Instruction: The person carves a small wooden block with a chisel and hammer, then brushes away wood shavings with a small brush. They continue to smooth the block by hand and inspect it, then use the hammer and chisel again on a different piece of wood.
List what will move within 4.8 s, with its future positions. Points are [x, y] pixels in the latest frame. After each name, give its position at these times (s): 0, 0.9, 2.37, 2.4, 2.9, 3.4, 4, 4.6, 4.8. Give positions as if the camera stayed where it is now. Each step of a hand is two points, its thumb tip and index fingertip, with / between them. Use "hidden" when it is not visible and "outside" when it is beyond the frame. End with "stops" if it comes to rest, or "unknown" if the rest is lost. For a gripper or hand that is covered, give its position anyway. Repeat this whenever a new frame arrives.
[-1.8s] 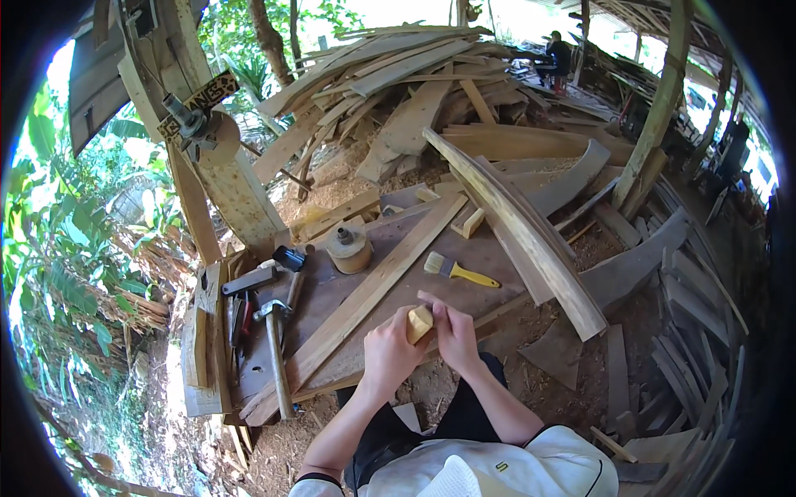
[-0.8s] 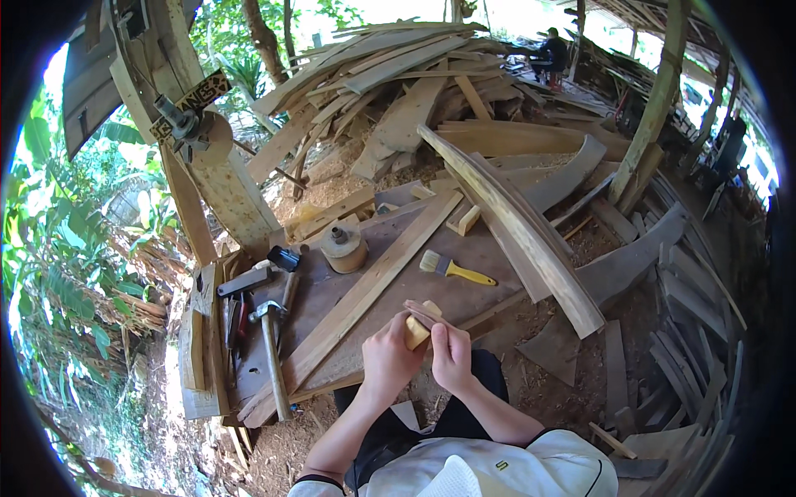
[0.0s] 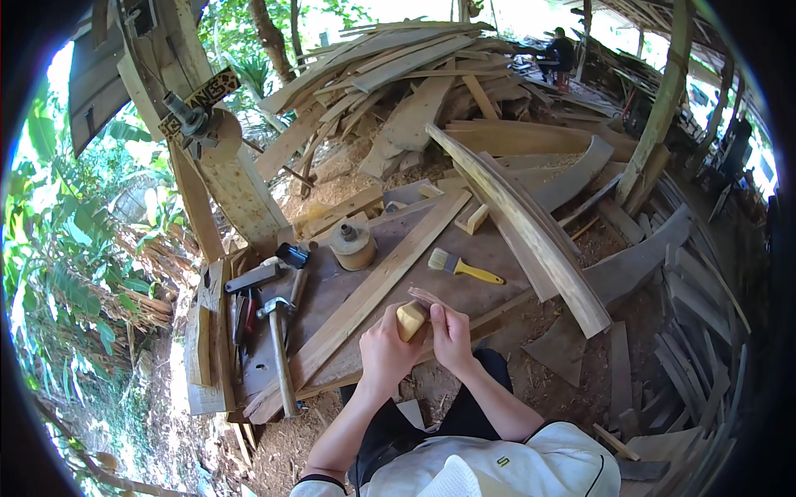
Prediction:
round sanding disc: [424, 297] [420, 318] [407, 317] [402, 317] [417, 301] [426, 292] [420, 320] [417, 309] [413, 302]
left hand: [426, 327]/[408, 305] [408, 345]/[399, 319] [415, 328]/[397, 315] [415, 329]/[397, 316] [416, 333]/[402, 315] [417, 331]/[404, 312] stops
right hand: [434, 305]/[417, 295] [430, 331]/[415, 316] [427, 313]/[413, 300] [424, 317]/[410, 304] [423, 310]/[409, 300] [425, 307]/[414, 292] [417, 330]/[413, 316] [420, 325]/[419, 301] [424, 319]/[416, 301]

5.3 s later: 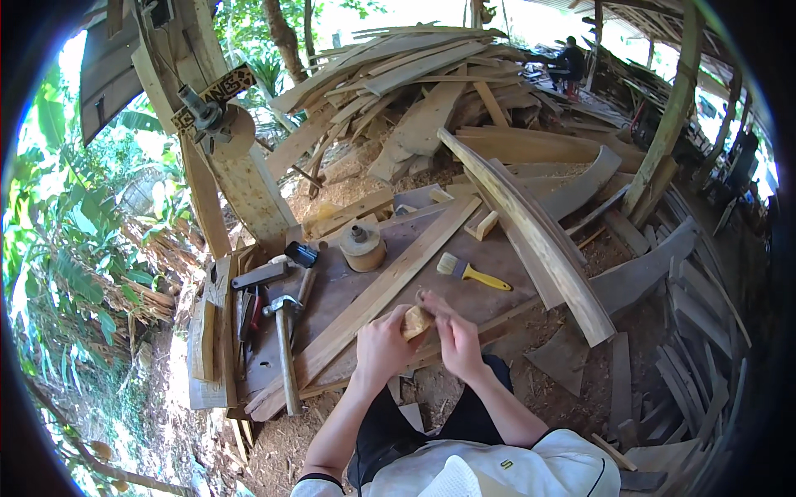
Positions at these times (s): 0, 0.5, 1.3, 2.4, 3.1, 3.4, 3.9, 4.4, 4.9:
small carved wooden block: [415, 322] [417, 328] [417, 325] [413, 324] [427, 318] [427, 318] [419, 320] [399, 325] [400, 329]
round sanding disc: [427, 302] [420, 305] [432, 310] [428, 302] [429, 315] [423, 316] [440, 291] [431, 261] [431, 261]
left hand: [423, 331]/[409, 313] [424, 333]/[412, 313] [408, 336]/[400, 322] [415, 338]/[398, 315] [423, 332]/[406, 319] [412, 336]/[404, 324] [421, 336]/[397, 316] [404, 340]/[382, 321] [404, 343]/[386, 322]
right hand: [435, 320]/[424, 302] [433, 314]/[421, 301] [436, 318]/[428, 307] [430, 316]/[421, 303] [437, 323]/[428, 306] [437, 322]/[427, 305] [444, 297]/[440, 285] [432, 492]/[417, 448] [414, 480]/[418, 457]

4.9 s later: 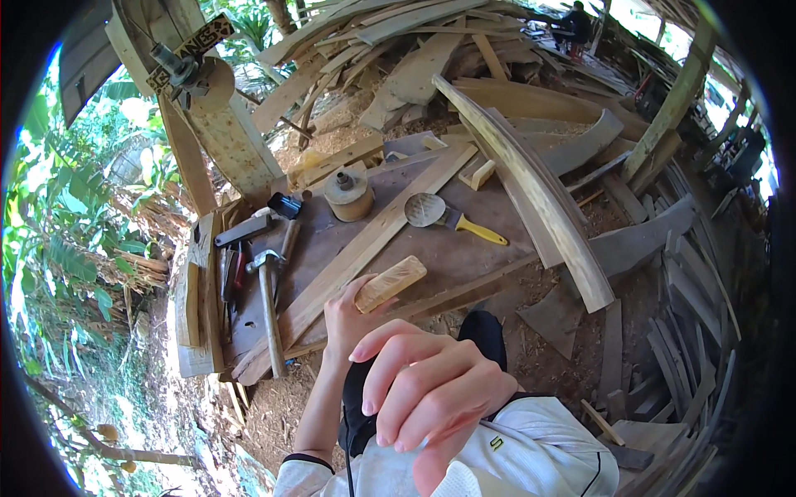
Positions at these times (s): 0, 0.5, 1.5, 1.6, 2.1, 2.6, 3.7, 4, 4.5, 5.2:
small carved wooden block: [391, 283] [399, 287] [410, 283] stops
yellow-handled paintbrush: [464, 222] [464, 222] [480, 230] [481, 232] [469, 239] [418, 254] [448, 302] [443, 300] [425, 251] [451, 257]
left hand: [395, 299]/[376, 275] [389, 304]/[382, 277] [414, 322]/[402, 266] [415, 323]/[401, 264] [415, 316]/[367, 251] [411, 316]/[348, 247] [407, 337]/[375, 253] [407, 337]/[371, 250] [407, 331]/[350, 249] [402, 328]/[358, 249]
right hand: [399, 467]/[404, 440] [407, 449]/[420, 425] [496, 243]/[503, 241] [503, 247]/[507, 245] [476, 254]/[474, 248] [437, 255]/[435, 253] [482, 301]/[476, 296] [479, 298]/[472, 293] [440, 252]/[435, 252] [480, 248]/[471, 250]

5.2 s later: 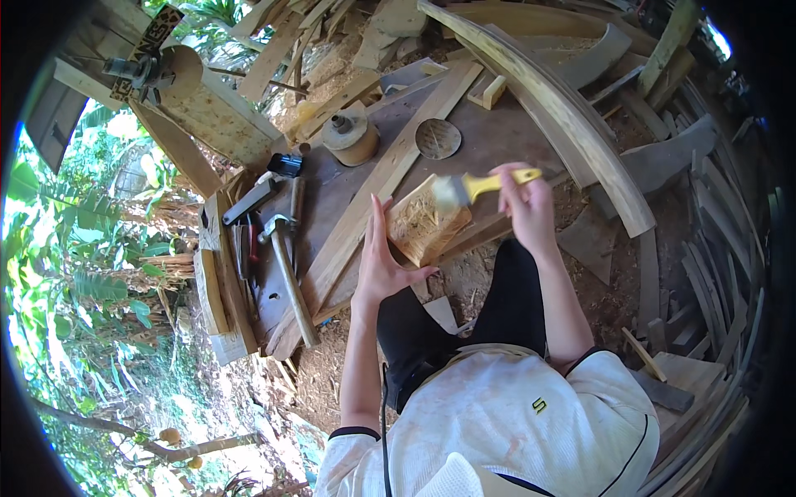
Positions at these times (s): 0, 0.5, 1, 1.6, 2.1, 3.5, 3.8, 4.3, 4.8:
small carved wooden block: [427, 221] [427, 222] [426, 222] [428, 222] [429, 222] [426, 224] [425, 221] [427, 221] [407, 231]
yellow-handled paintbrush: [474, 186] [494, 196] [477, 188] [491, 185] [489, 181] [432, 209] [456, 213] [506, 190] [497, 211]
left hand: [432, 270]/[369, 193] [433, 263]/[380, 193] [431, 262]/[376, 193] [433, 262]/[378, 193] [438, 269]/[389, 194] [442, 273]/[365, 196] [440, 267]/[366, 196] [410, 256]/[429, 272] [386, 249]/[383, 259]
right hand: [504, 172]/[494, 175] [525, 178]/[509, 181] [513, 172]/[495, 173] [513, 168]/[496, 173] [518, 168]/[500, 173] [452, 187]/[442, 187] [487, 185]/[473, 187] [533, 190]/[519, 185] [537, 212]/[519, 203]

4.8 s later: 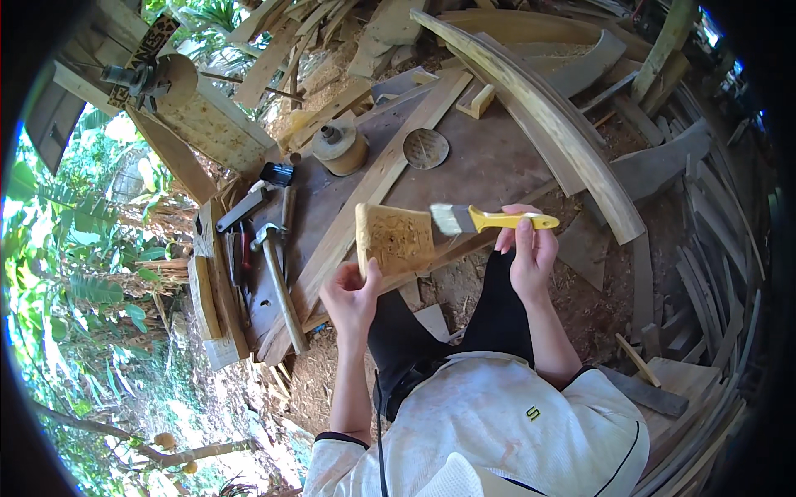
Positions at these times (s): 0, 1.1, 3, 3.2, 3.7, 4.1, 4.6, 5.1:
small carved wooden block: [394, 240] [421, 239] [403, 240] [408, 239] [419, 243] [412, 228] [406, 226] [409, 222]
yellow-handled paintbrush: [481, 220] [475, 196] [481, 188] [470, 193] [483, 191] [468, 207] [432, 219] [406, 213]
left hand: [373, 258]/[371, 268] [419, 263]/[398, 245] [398, 269]/[375, 252] [398, 268]/[375, 249] [407, 269]/[390, 241] [402, 276]/[403, 249] [407, 270]/[383, 237] [412, 268]/[380, 233]
right hand: [522, 221]/[504, 212] [518, 191]/[499, 184] [516, 176]/[493, 177] [510, 169]/[488, 175] [523, 176]/[501, 177] [502, 186]/[486, 187] [462, 189]/[450, 190] [429, 176]/[419, 182]

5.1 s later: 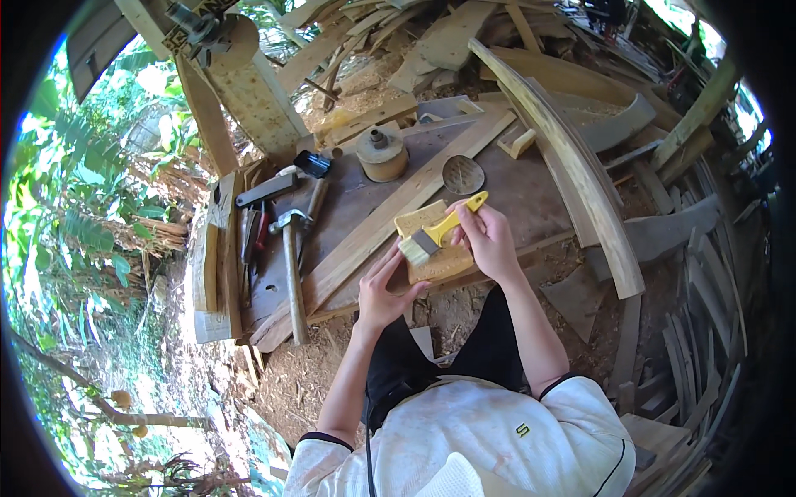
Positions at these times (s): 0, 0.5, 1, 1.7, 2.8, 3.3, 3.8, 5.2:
small carved wooden block: [434, 241] [433, 240] [432, 240] [431, 242] [422, 231] [428, 231] [420, 232] [407, 243]
yellow-handled paintbrush: [438, 231] [442, 237] [453, 245] [489, 218] [517, 213] [514, 201] [486, 222] [483, 213]
left hand: [426, 285]/[404, 244] [425, 284]/[404, 243] [423, 285]/[404, 243] [423, 286]/[410, 243] [417, 251]/[398, 227] [424, 252]/[404, 223] [418, 245]/[402, 223] [379, 244]/[395, 224]
right hand: [468, 202]/[455, 205] [466, 203]/[454, 209] [479, 214]/[468, 220] [503, 213]/[492, 216] [544, 222]/[530, 214] [543, 215]/[530, 205] [533, 218]/[517, 211] [523, 201]/[501, 201]

